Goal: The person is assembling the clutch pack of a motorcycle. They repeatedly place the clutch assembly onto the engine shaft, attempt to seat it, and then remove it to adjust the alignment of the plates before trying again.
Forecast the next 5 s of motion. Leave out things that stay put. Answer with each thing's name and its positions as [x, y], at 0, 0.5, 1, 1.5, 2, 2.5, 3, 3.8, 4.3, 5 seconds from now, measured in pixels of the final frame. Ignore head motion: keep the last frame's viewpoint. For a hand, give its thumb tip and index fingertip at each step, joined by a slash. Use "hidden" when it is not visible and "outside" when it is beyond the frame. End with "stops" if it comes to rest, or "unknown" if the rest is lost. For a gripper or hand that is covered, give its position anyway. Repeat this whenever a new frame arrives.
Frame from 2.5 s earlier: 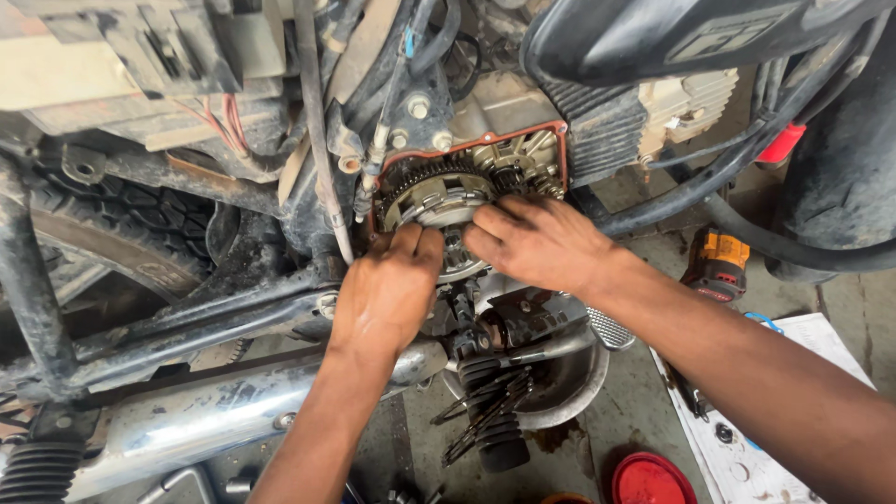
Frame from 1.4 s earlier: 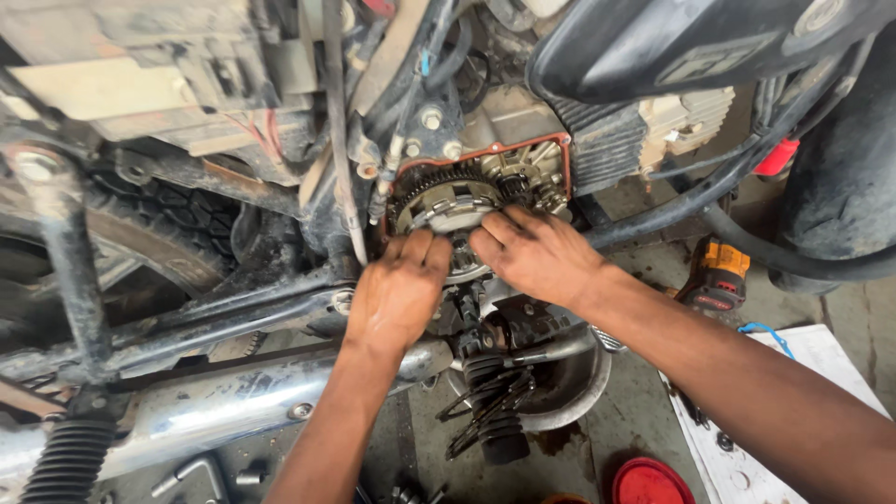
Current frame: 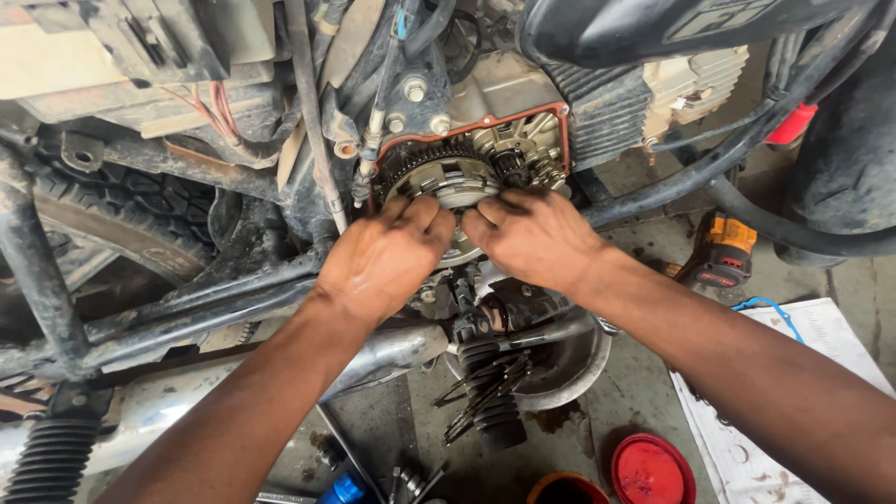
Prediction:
round silver clutch hub and plate assembly: [456, 210] [456, 211] [449, 206] [449, 214] [449, 214] [456, 229] [450, 348] outside outside outside
left hand: [410, 244]/[429, 219] [414, 251]/[425, 237] [414, 251]/[421, 239] [418, 255]/[423, 246] [419, 255]/[423, 244] [420, 273]/[429, 260] [448, 418]/[422, 365] outside outside outside
right hand: [495, 236]/[491, 226] [494, 236]/[490, 226] [490, 240]/[489, 231] [491, 246]/[492, 240] [494, 244]/[495, 237] [502, 241]/[501, 237] [548, 351]/[522, 332] outside/[620, 503] outside outside

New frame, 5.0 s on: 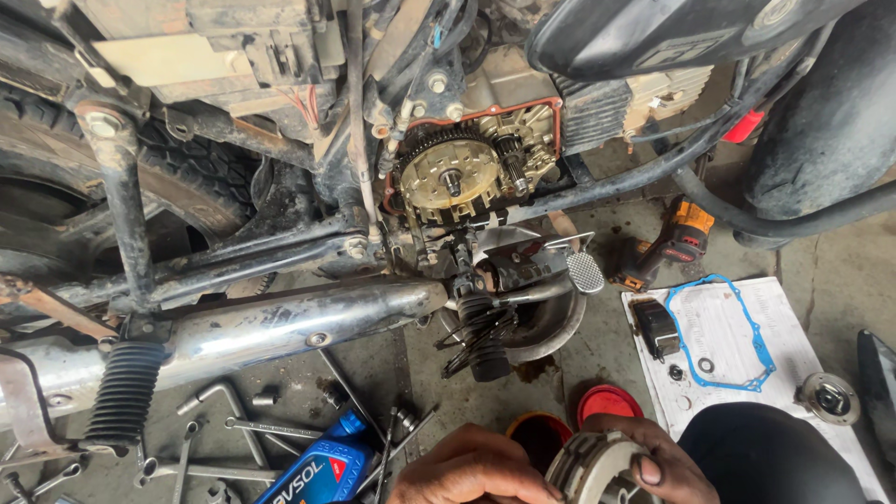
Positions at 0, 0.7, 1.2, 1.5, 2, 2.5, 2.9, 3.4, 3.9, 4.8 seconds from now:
round silver clutch hub and plate assembly: [602, 476] [605, 461] [597, 461] [596, 444] [580, 438] [573, 422] [574, 426] [575, 418] [523, 499] [478, 441]
left hand: outside/[536, 498] outside/[539, 488] outside/[538, 482] [537, 495]/[532, 460] outside/[528, 478] [528, 472]/[514, 446] [546, 491]/[516, 397] [519, 455]/[523, 402] [379, 429]/[488, 376] [359, 404]/[448, 350]
right hand: [649, 470]/[578, 448] [646, 422]/[606, 405] [642, 416]/[604, 409] [646, 410]/[605, 397] [628, 404]/[588, 389] [625, 400]/[578, 387] [621, 402]/[567, 390] [633, 402]/[609, 367] outside/[565, 413] outside/[499, 420]

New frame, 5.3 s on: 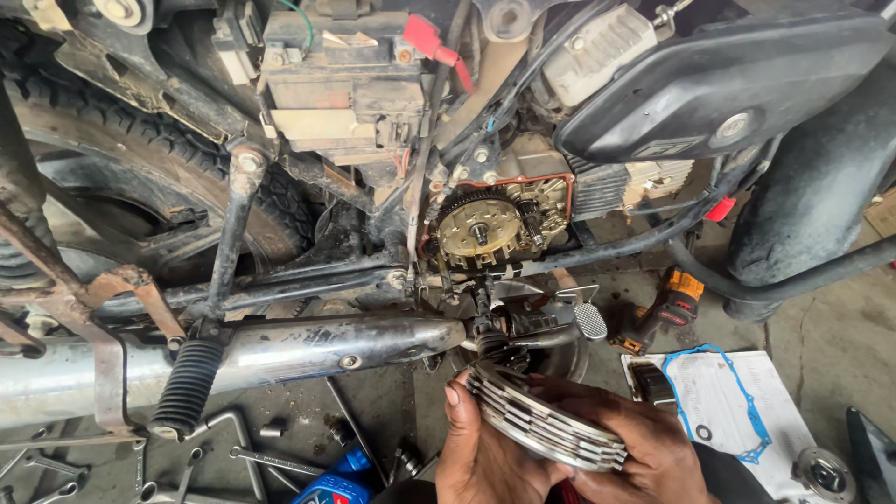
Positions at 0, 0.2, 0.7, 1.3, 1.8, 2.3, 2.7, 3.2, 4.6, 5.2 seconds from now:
round silver clutch hub and plate assembly: [546, 416] [551, 417] [549, 416] [512, 417] [522, 449] [524, 398] [529, 384] hidden [450, 446] [479, 327]
left hand: [447, 388]/[512, 351] [453, 393]/[509, 356] [455, 391]/[509, 345] [485, 452]/[479, 381] [504, 445]/[468, 373] [484, 382]/[461, 353] [500, 352]/[478, 323] [481, 483]/[470, 463] [421, 448]/[422, 407] [502, 379]/[475, 380]
right hand: [565, 460]/[556, 406] [569, 461]/[560, 408] [566, 463]/[560, 410] [585, 460]/[577, 410] [563, 454]/[546, 418] [561, 408]/[556, 375] [576, 411]/[562, 376] outside [475, 442]/[482, 432] [524, 339]/[526, 315]

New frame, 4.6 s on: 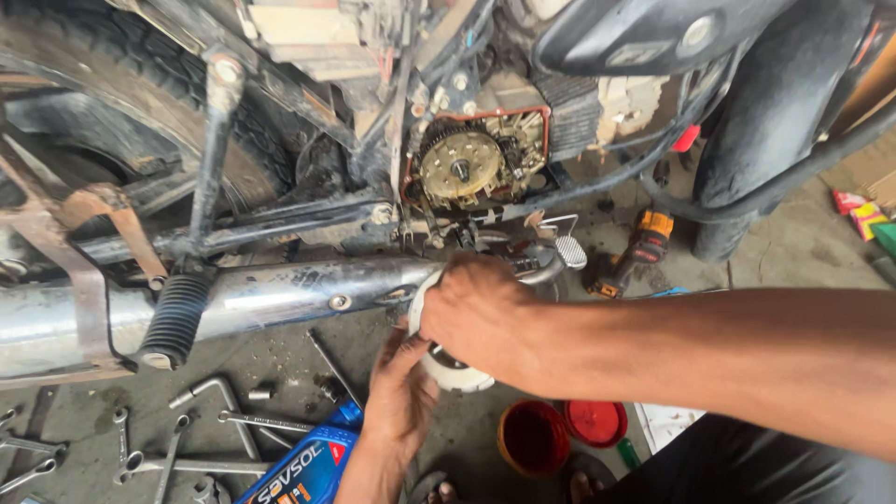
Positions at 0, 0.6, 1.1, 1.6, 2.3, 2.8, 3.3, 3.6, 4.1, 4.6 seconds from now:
round silver clutch hub and plate assembly: [451, 333] [474, 214] [477, 189] [475, 167] [469, 172] [471, 171] [473, 172] [490, 159] [613, 155] [626, 153]
left hand: [424, 337]/[420, 309] [498, 261]/[471, 271] [479, 227]/[470, 228] [480, 196]/[468, 203] [477, 192]/[467, 207] [468, 185]/[456, 201] [474, 190]/[461, 204] [496, 173]/[482, 190] [474, 200]/[472, 208] [461, 164]/[475, 172]
right hand: [475, 322]/[481, 315] [517, 219]/[518, 198] [520, 210]/[516, 185] [506, 185]/[505, 175] [504, 181]/[504, 179] [496, 176]/[500, 175] [499, 178]/[504, 173] [521, 158]/[523, 152] [638, 158]/[646, 143] [654, 162]/[662, 146]

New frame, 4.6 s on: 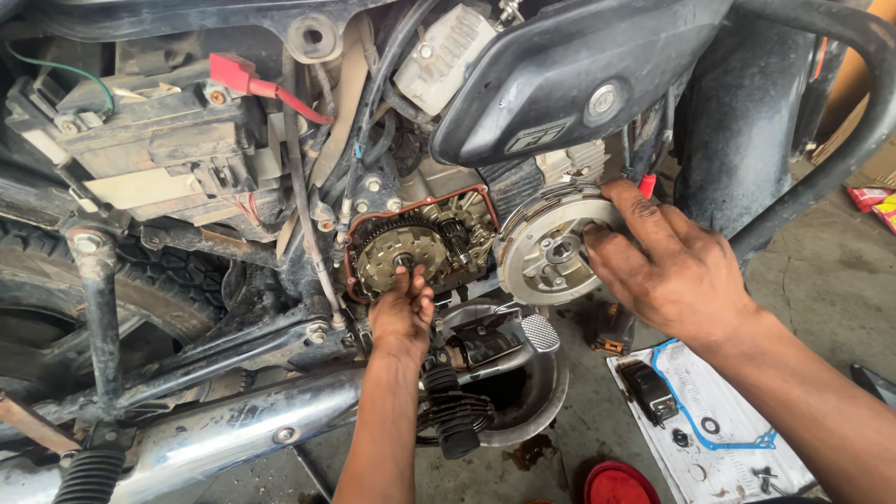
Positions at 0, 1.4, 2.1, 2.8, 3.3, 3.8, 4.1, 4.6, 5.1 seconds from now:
round silver clutch hub and plate assembly: [559, 245] [397, 278] [410, 274] [408, 267] [408, 272] [409, 272] [408, 275] [413, 304] [423, 408]
left hand: [401, 260]/[420, 264] [412, 294]/[402, 314] [415, 289]/[408, 310] [412, 285]/[407, 307] [412, 287]/[404, 305] [415, 288]/[406, 307] [417, 298]/[405, 317] [402, 346]/[350, 333] [390, 447]/[396, 392]
right hand: [596, 251]/[598, 233] [437, 284]/[431, 273] [438, 283]/[433, 271] [436, 277]/[437, 275] [440, 281]/[439, 276] [445, 283]/[441, 274] [450, 290]/[444, 281] [463, 299]/[450, 281] [493, 405]/[478, 329]

